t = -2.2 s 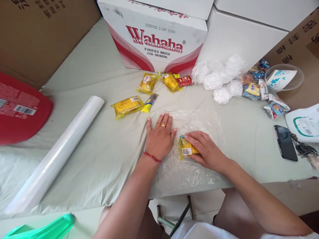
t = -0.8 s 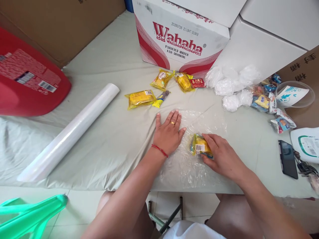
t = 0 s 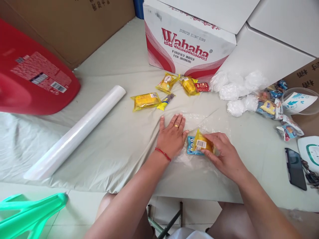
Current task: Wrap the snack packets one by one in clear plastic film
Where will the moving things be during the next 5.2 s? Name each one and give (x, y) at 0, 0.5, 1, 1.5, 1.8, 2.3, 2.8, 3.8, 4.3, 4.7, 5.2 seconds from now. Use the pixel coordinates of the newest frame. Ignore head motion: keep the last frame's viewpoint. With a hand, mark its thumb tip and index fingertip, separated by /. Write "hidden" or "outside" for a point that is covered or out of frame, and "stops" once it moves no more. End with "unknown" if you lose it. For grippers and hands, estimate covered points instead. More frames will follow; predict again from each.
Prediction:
yellow cake snack packet: (203, 143) (198, 147) (203, 148) (203, 148) (203, 148) (196, 145) (196, 147) (193, 146) (201, 151) stops
clear plastic film sheet: (199, 143) (200, 146) (206, 142) (204, 139) (204, 140) (202, 136) (199, 138) (197, 138) (203, 149) (203, 147) (201, 145)
left hand: (187, 130)/(186, 118) (189, 130)/(185, 118) (194, 135)/(187, 120) (193, 137)/(188, 121) (194, 139)/(189, 121) (185, 127)/(180, 119) (188, 146)/(184, 142) (163, 127)/(164, 124) (192, 145)/(200, 141) (192, 147)/(200, 141) (192, 148)/(198, 143)
right hand: (202, 149)/(199, 136) (199, 152)/(193, 140) (223, 187)/(222, 152) (214, 160)/(213, 150) (220, 156)/(212, 154) (200, 138)/(198, 139) (200, 136)/(197, 139) (199, 135)/(197, 140) (207, 132)/(203, 129) (207, 127)/(210, 122) (208, 135)/(209, 137)

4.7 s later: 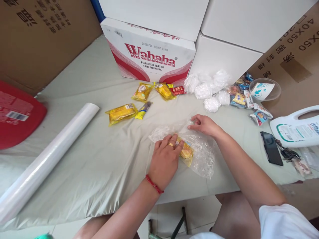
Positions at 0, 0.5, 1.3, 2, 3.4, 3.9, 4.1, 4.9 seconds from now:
yellow cake snack packet: (185, 151) (185, 151) (180, 143) (179, 146) (187, 146) (190, 142) (192, 139) (244, 124)
blue biscuit packet: hidden hidden hidden hidden hidden (192, 141) (195, 140) (247, 125)
clear plastic film sheet: (187, 147) (182, 146) (182, 144) (183, 146) (189, 147) (191, 142) (194, 141) (245, 125)
left hand: (174, 149)/(182, 143) (175, 151)/(181, 144) (159, 138)/(153, 128) (157, 137)/(159, 138) (188, 146)/(180, 140) (189, 153)/(197, 154) (191, 162)/(199, 160) (196, 149)/(193, 148)
right hand: (188, 128)/(191, 123) (185, 136)/(187, 137) (181, 159)/(167, 148) (178, 158)/(171, 147) (198, 153)/(201, 158) (200, 145)/(193, 145) (202, 142)/(196, 140) (243, 131)/(250, 128)

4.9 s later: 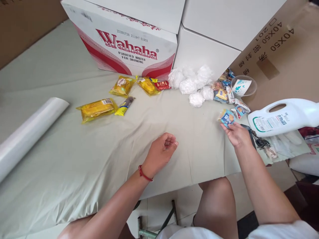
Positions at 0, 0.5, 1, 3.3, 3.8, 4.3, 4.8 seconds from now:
yellow cake snack packet: (225, 118) (225, 100) hidden hidden hidden hidden hidden
blue biscuit packet: (227, 119) (226, 100) (227, 102) (228, 99) (235, 95) (235, 95) hidden
clear plastic film sheet: (226, 118) (226, 100) hidden hidden hidden hidden hidden
pile of wrapped snack packets: (224, 91) (224, 91) (224, 91) (223, 88) (231, 83) (230, 86) (228, 86)
right hand: (224, 124)/(230, 121) (227, 103)/(231, 100) (233, 102)/(231, 107) (232, 91)/(236, 91) (210, 90)/(208, 84) (217, 93)/(218, 82) (229, 94)/(239, 99)

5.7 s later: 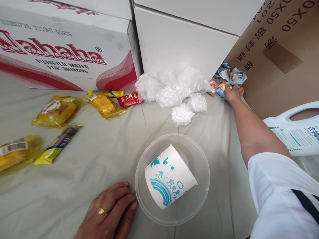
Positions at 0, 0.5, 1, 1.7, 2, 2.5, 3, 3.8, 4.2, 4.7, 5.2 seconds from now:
clear plastic bowl with paper cup: (171, 179) (171, 179) (171, 179) (171, 182) (239, 121) (233, 63) (233, 59) stops
pile of wrapped snack packets: (227, 80) (227, 87) stops
crumpled plastic film wad: (197, 102) (197, 102) (197, 102) (197, 102) (197, 102) (197, 102) (197, 102) (186, 111) (185, 56) (159, 77) hidden
left hand: (132, 209)/(137, 199) (130, 208)/(136, 201) (95, 230)/(110, 238) (104, 228)/(119, 235) (105, 228)/(119, 237) unknown
right hand: (226, 84)/(235, 84) (198, 78)/(196, 77) unknown

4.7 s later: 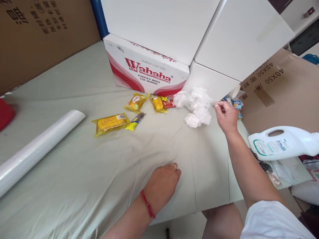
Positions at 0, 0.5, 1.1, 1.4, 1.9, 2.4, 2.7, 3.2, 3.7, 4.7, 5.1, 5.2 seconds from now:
crumpled clear plastic film piece: (192, 120) (200, 122) (179, 154) (177, 149) (187, 154) (210, 155) (216, 159) (213, 154) (195, 144) (188, 152) stops
left hand: (165, 179)/(174, 183) (168, 177)/(177, 181) (176, 153)/(173, 157) (171, 149)/(168, 151) (168, 160)/(173, 163) (178, 165)/(184, 166) (183, 172)/(192, 166) (197, 169)/(194, 162) (183, 156)/(184, 157) (173, 141)/(173, 150) (173, 139)/(174, 149) (168, 136)/(171, 148)
right hand: (214, 107)/(212, 107) (200, 119)/(198, 120) (188, 149)/(189, 155) (188, 143)/(188, 150) (192, 147)/(190, 147) (208, 141)/(209, 141) (209, 141)/(209, 142) (205, 141)/(205, 146) (197, 147)/(193, 145) (196, 146)/(197, 146) (189, 149)/(188, 151) (193, 147)/(194, 149)

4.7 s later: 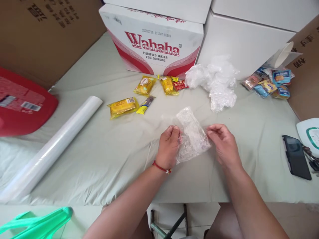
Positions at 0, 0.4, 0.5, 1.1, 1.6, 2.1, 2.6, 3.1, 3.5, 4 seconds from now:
crumpled clear plastic film piece: (191, 135) (189, 133) (190, 133) (194, 133) (192, 133) (191, 146) (194, 144) (193, 144) (190, 145) (191, 149)
left hand: (181, 124)/(182, 134) (180, 121)/(183, 133) (175, 118)/(180, 131) (171, 120)/(171, 131) (173, 121)/(175, 130) (163, 116)/(166, 125) (172, 123)/(167, 126) (164, 120)/(160, 116) (184, 140)/(184, 133) (185, 144)/(182, 129)
right hand: (210, 130)/(212, 130) (200, 133)/(201, 135) (206, 131)/(207, 134) (227, 129)/(227, 131) (198, 138)/(192, 138) (206, 177)/(199, 178) (204, 177)/(202, 184) (182, 183)/(175, 169) (188, 164)/(180, 150) (205, 130)/(204, 120)

